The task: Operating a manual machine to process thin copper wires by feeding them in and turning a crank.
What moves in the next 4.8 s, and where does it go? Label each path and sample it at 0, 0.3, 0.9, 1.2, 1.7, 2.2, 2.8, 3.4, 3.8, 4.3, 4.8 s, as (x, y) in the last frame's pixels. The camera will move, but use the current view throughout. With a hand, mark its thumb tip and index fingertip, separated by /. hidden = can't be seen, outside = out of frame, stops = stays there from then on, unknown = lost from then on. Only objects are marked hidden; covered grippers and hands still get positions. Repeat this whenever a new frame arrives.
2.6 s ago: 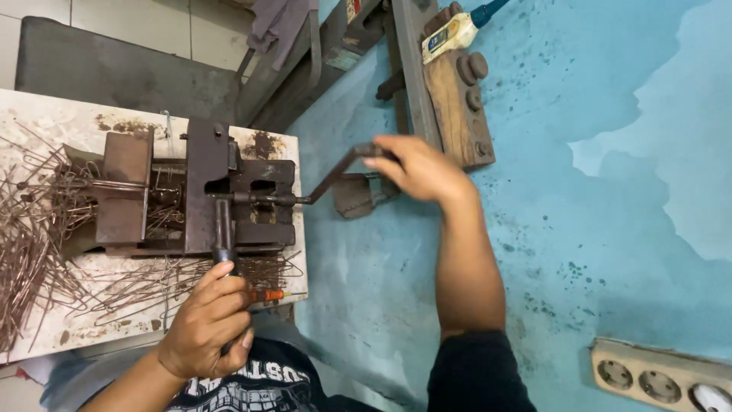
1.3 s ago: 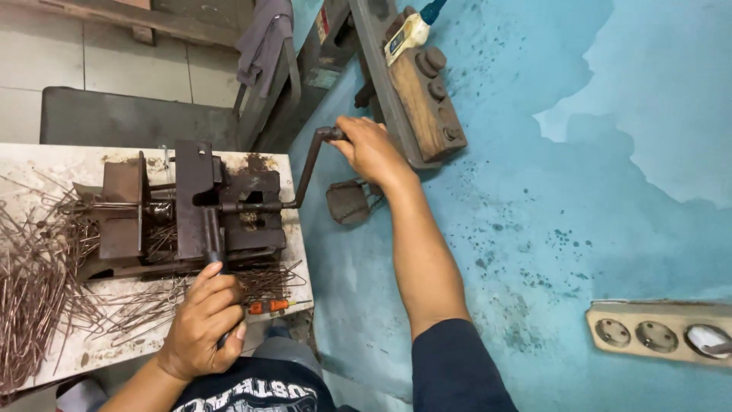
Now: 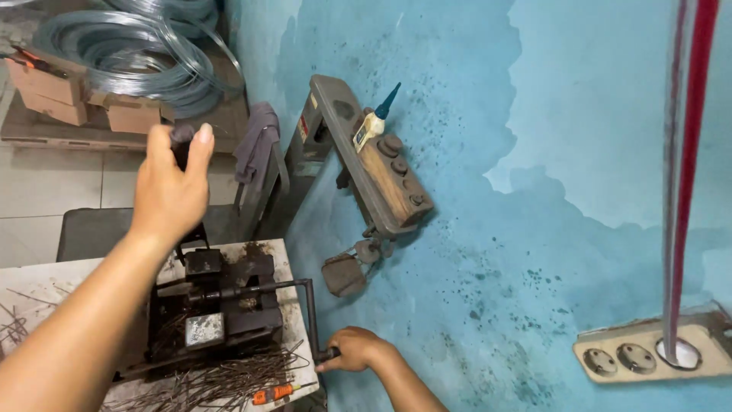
metal crank handle: (311, 307) (309, 304) (280, 284) stops
hinged metal clamp lever with black grip: (183, 183) (183, 173) (161, 226) stops
thin bent copper wire: hidden hidden hidden hidden hidden (142, 393) (153, 352) (162, 298) (165, 300) (153, 301) hidden
left hand: (205, 133)/(190, 147) (188, 171)/(156, 145) (114, 350)/(114, 339) outside outside outside/(126, 393) (121, 353)/(124, 347) (124, 330)/(112, 312) (121, 332)/(115, 302) (160, 341)/(152, 295) (170, 309)/(160, 303)
right hand: (316, 370)/(345, 359) (315, 367)/(339, 358) (264, 369)/(269, 350) (165, 409)/(154, 402) (159, 395)/(163, 388) (157, 393)/(159, 389) (203, 369)/(199, 365) (230, 293)/(231, 290) (213, 287)/(217, 285) (193, 293)/(198, 293) (187, 312)/(188, 318)

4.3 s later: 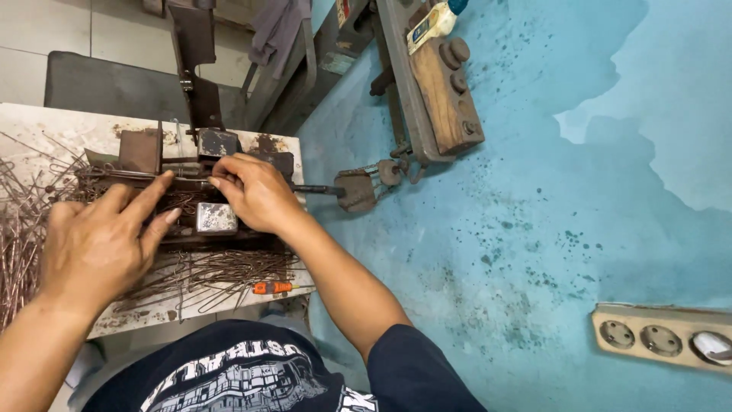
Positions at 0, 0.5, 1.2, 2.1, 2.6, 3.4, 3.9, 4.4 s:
metal crank handle: (327, 190) (327, 190) (319, 194) (305, 193) (306, 199) (316, 215) (310, 149) (306, 206)
hinged metal clamp lever with black grip: (194, 34) (194, 34) (194, 34) (194, 34) (194, 34) (222, 187) (226, 199) (227, 202)
left hand: (173, 222)/(164, 170) (185, 190)/(172, 180) (146, 195)/(161, 168) (161, 208)/(175, 152) (201, 18)/outside (283, 251)/(254, 256) (262, 277)/(249, 281) (255, 279)/(241, 288)
right hand: (212, 178)/(215, 179) (204, 197)/(205, 204) (303, 212)/(319, 213) (301, 217)/(306, 214) (289, 250)/(298, 213) (326, 281)/(322, 264) (322, 108)/(327, 92) (336, 275)/(334, 264)

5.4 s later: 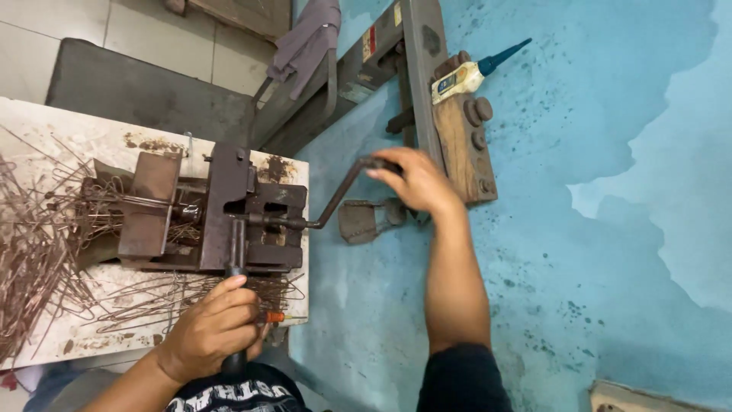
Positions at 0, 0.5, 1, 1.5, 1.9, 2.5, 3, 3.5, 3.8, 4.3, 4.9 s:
metal crank handle: (335, 199) (326, 257) (317, 209) (336, 272) (383, 309) (368, 297) (346, 278) (328, 257) stops
hinged metal clamp lever with black grip: (237, 235) (240, 234) (241, 236) (249, 240) (282, 188) (266, 95) (226, 150) stops
left hand: (268, 335)/(245, 340) (270, 330)/(247, 337) (270, 328)/(252, 333) (278, 326)/(255, 335) (325, 139)/(285, 166) (252, 107)/(239, 62) (181, 235)/(164, 265) (185, 243)/(189, 211) (116, 274)/(111, 254) (35, 310)/(40, 300) (85, 269)/(80, 267)
right hand: (369, 174)/(371, 156) (332, 326)/(333, 316) (312, 185)/(308, 176) (304, 320)/(324, 316) (337, 335)/(363, 332) (323, 326)/(343, 323) (314, 315)/(328, 307) (250, 319)/(250, 306) (134, 325)/(123, 312) (108, 322)/(106, 318) (198, 306)/(186, 289)

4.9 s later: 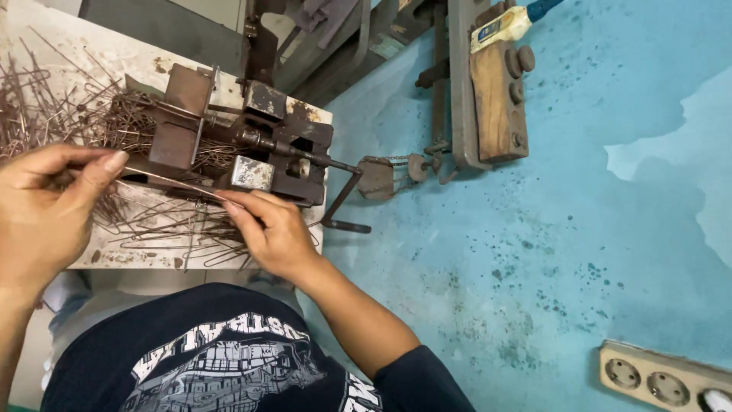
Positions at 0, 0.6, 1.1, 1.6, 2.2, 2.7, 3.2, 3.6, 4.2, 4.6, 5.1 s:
metal crank handle: (348, 189) (348, 189) (348, 189) (348, 189) (348, 189) (361, 158) (343, 161) (342, 173) (340, 179) (348, 182) (373, 193)
hinged metal clamp lever with black grip: (263, 40) (263, 40) (263, 40) (263, 40) (263, 40) (263, 40) (263, 40) (263, 40) (263, 40) outside (274, 149)
thin bent copper wire: (172, 182) (240, 125) (217, 124) (209, 123) hidden hidden hidden hidden hidden hidden hidden
left hand: (123, 157)/(117, 156) (163, 110)/(161, 106) (192, 143)/(193, 101) (216, 168)/(216, 118) (217, 151)/(206, 139) (212, 148)/(208, 117) (195, 149)/(227, 98) (209, 157)/(237, 93) outside outside (310, 241)/(284, 239)
right hand: (229, 208)/(217, 191) (306, 147)/(306, 150) (262, 135)/(267, 146) (265, 140)/(269, 150) (201, 204)/(208, 196) (338, 179)/(354, 148) (327, 176)/(335, 141) (327, 200)/(332, 196) (314, 229)/(321, 192) (322, 232)/(323, 202) (380, 249)/(370, 237)

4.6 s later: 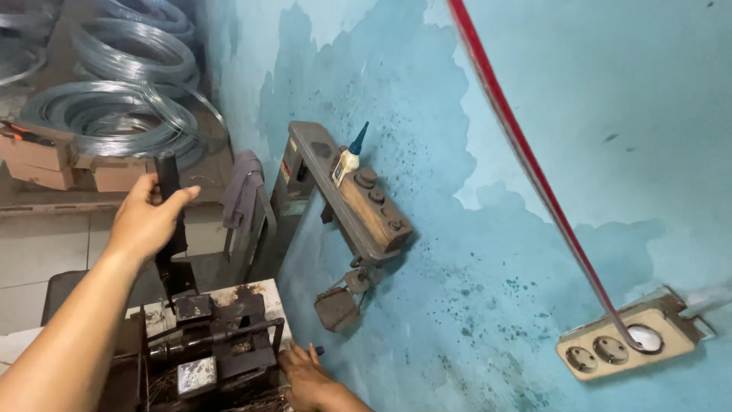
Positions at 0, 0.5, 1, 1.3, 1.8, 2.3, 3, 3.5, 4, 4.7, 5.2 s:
metal crank handle: (278, 332) (262, 328) (261, 302) (251, 332) (260, 301) (228, 294) (230, 311) (259, 317) (231, 294) (265, 300) (268, 340)
hinged metal clamp lever with black grip: (172, 223) (191, 343) (193, 349) (197, 348) (198, 351) (196, 347) (195, 350) (195, 348) (196, 349) (195, 349) (189, 333)
left hand: (193, 189)/(170, 180) (239, 403)/outside outside outside outside outside outside outside outside outside (236, 364)/(214, 388)
right hand: (284, 388)/(278, 360) (319, 374)/(310, 368) (276, 289)/(266, 273) (296, 403)/(297, 393) (269, 284)/(264, 275) (314, 309)/(310, 307) (316, 363)/(317, 357) (278, 336)/(282, 335) (309, 302)/(305, 293) (267, 277)/(270, 268) (288, 401)/(291, 393)

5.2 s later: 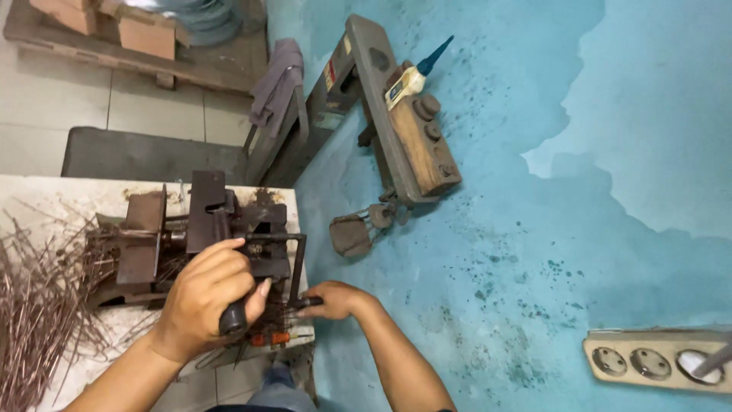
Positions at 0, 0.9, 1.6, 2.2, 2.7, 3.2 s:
metal crank handle: (299, 261) (356, 296) (320, 275) (285, 245) stops
hinged metal clamp lever with black grip: (220, 235) (208, 106) (203, 160) stops
left hand: (268, 281)/(242, 299) (215, 108)/(186, 61) (177, 237)/(160, 264) (154, 263)/(150, 241) (72, 347)/(73, 338) (107, 341)/(101, 333)
right hand: (298, 315)/(300, 307) (342, 336)/(373, 326) (324, 327)/(332, 314) (240, 338)/(238, 322) (163, 347)/(134, 351) (132, 342)/(132, 333)

